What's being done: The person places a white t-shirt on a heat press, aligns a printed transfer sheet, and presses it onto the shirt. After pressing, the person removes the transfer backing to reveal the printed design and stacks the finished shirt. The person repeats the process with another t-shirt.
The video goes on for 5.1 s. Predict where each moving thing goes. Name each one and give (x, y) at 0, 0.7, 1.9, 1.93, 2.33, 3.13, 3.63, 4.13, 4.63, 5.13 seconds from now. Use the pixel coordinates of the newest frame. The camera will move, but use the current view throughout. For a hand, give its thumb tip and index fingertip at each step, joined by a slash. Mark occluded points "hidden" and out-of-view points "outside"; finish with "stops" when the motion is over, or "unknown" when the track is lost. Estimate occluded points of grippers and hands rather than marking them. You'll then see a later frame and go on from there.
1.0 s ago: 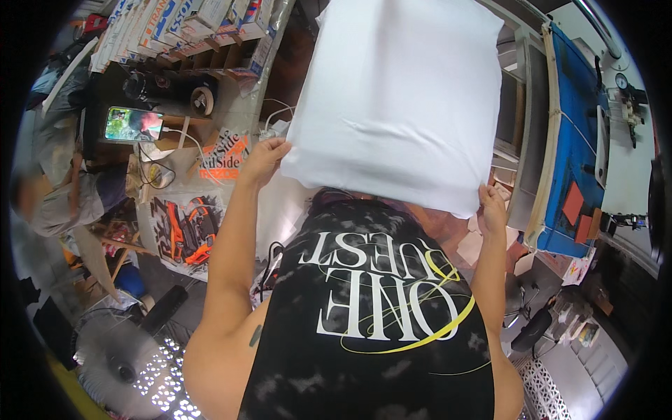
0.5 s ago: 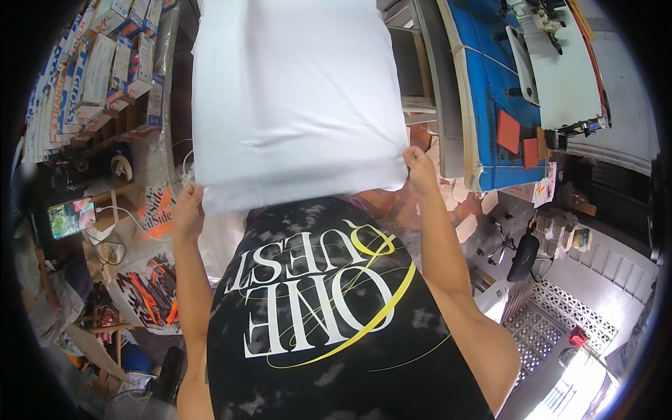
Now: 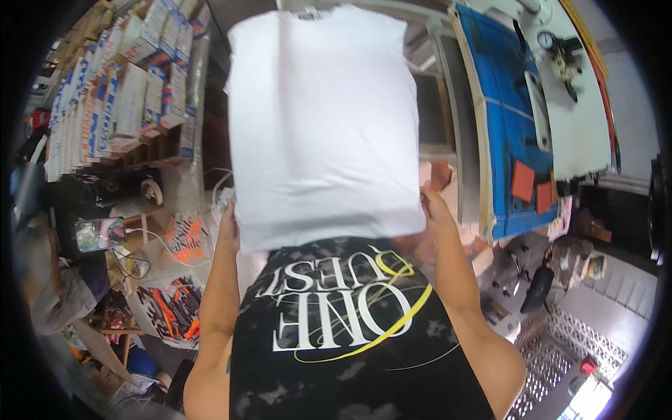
left hand: (228, 197)/(248, 195) (236, 79)/(233, 85) (225, 58)/(226, 65) (227, 58)/(227, 66) (306, 45)/(308, 34) (222, 57)/(225, 61) (235, 63)/(240, 66) (240, 211)/(242, 209) (234, 214)/(238, 218) (232, 215)/(237, 215)
right hand: (426, 177)/(408, 181) (407, 62)/(421, 56) (414, 51)/(410, 54) (413, 52)/(409, 55) (326, 43)/(330, 33) (409, 49)/(405, 52) (406, 52)/(404, 56) (420, 191)/(412, 195) (425, 196)/(423, 202) (426, 197)/(420, 197)

